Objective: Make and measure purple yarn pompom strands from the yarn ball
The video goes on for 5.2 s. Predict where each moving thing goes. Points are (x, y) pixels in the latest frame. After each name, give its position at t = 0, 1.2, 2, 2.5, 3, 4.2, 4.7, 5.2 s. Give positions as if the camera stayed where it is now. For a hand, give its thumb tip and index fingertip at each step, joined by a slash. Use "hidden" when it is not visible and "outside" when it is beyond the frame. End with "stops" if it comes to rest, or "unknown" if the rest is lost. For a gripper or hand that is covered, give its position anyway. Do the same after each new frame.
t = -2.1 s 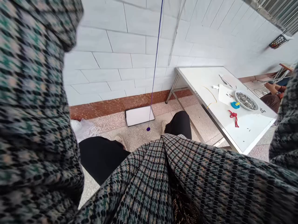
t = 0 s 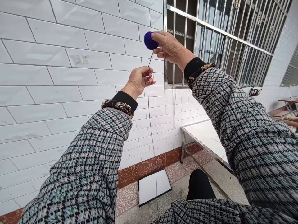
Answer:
large purple yarn ball: (151, 40) (149, 64) (156, 50) (157, 69) (148, 47) hidden hidden (159, 138)
small purple yarn ball: hidden hidden hidden hidden (158, 219) hidden hidden (160, 199)
left hand: (151, 69)/(149, 70) (149, 56)/(148, 65) (151, 80)/(150, 81) (147, 75)/(148, 77) (147, 74)/(143, 73) unknown
right hand: (150, 34)/(150, 37) (146, 57)/(147, 63) (157, 47)/(156, 49) (157, 71)/(155, 67) (150, 47)/(148, 48) unknown

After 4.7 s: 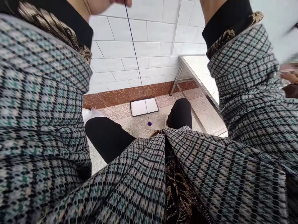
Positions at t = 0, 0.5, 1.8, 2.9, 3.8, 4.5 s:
large purple yarn ball: hidden (152, 51) (139, 48) (148, 53) (143, 60) (143, 63)
small purple yarn ball: hidden (149, 120) (144, 101) (142, 102) (144, 107) (142, 103)

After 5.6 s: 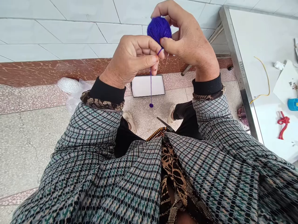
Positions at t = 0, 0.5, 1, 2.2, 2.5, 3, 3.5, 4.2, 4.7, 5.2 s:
large purple yarn ball: (159, 32) (170, 62) outside outside outside outside outside outside (164, 59) outside
small purple yarn ball: (151, 106) (149, 102) (148, 101) (150, 96) (148, 98) (152, 97) (153, 95) (148, 98) (152, 101) (144, 98)
left hand: (163, 60)/(162, 58) (152, 52)/(151, 51) (153, 57)/(156, 59) (150, 57)/(151, 16) (152, 59)/(153, 20) (154, 61)/(156, 23) (157, 57)/(157, 24) (158, 57)/(157, 38) (161, 65)/(153, 75) (161, 63)/(151, 73)
right hand: (164, 44)/(151, 25) (172, 70)/(161, 57) outside outside outside outside outside outside (164, 66)/(160, 55) (164, 56)/(156, 51)

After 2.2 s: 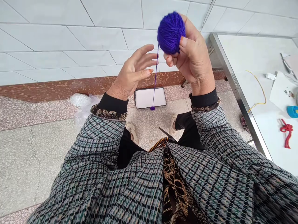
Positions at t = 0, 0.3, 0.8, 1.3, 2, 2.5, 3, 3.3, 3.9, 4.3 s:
large purple yarn ball: (171, 33) (164, 35) (163, 36) (165, 34) (161, 34) (164, 76) (181, 28) (157, 85) (164, 43) (161, 87)
small purple yarn ball: (152, 108) (150, 111) (154, 109) (155, 108) (150, 111) (154, 112) (146, 110) (148, 107) (150, 100) (147, 98)
left hand: (152, 76)/(152, 46) (153, 77)/(154, 48) (155, 79)/(156, 51) (158, 76)/(157, 51) (159, 76)/(158, 61) (162, 81)/(154, 89) (161, 80)/(153, 88) (156, 80)/(147, 88) (161, 90)/(157, 93) (153, 80)/(148, 85)
right hand: (172, 23)/(170, 19) (162, 28)/(162, 23) (161, 38)/(161, 25) (165, 35)/(165, 27) (160, 39)/(153, 20) (164, 82)/(160, 73) (163, 76)/(157, 72) (165, 96)/(156, 88) (165, 51)/(167, 39) (164, 92)/(158, 88)

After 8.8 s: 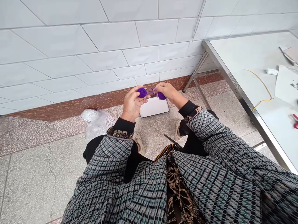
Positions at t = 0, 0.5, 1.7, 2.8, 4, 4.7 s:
large purple yarn ball: (162, 95) (166, 98) (181, 96) (178, 80) (159, 100) (167, 107)
small purple yarn ball: (142, 93) (137, 96) (126, 99) (122, 102) (141, 111) (139, 110)
left hand: (140, 91)/(144, 86) (138, 85)/(140, 91) (128, 89)/(132, 90) (122, 83)/(120, 97) (150, 102)/(150, 107) (145, 102)/(140, 107)
right hand: (155, 89)/(156, 91) (156, 93)/(156, 93) (168, 96)/(170, 97) (168, 65)/(175, 74) (148, 98)/(150, 100) (156, 107)/(157, 108)

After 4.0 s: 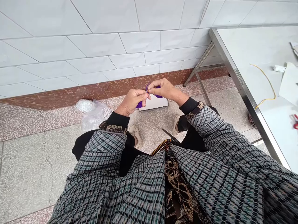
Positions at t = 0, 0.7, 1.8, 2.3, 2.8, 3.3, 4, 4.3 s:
large purple yarn ball: (159, 93) (167, 101) (175, 85) (169, 91) (157, 91) (153, 93) stops
small purple yarn ball: (139, 104) (137, 103) (132, 100) (122, 93) (131, 97) (133, 98) (137, 100) (137, 101)
left hand: (150, 95)/(149, 100) (144, 94)/(139, 99) (133, 90)/(133, 98) (121, 73)/(119, 87) (131, 73)/(126, 90) (135, 75)/(129, 91) (146, 88)/(143, 92) (147, 90)/(144, 90)
right hand: (147, 91)/(149, 93) (155, 101)/(157, 102) (157, 74)/(169, 84) (157, 83)/(162, 88) (144, 83)/(142, 84) (139, 88)/(139, 89) (142, 86)/(143, 88) (141, 87)/(141, 89)

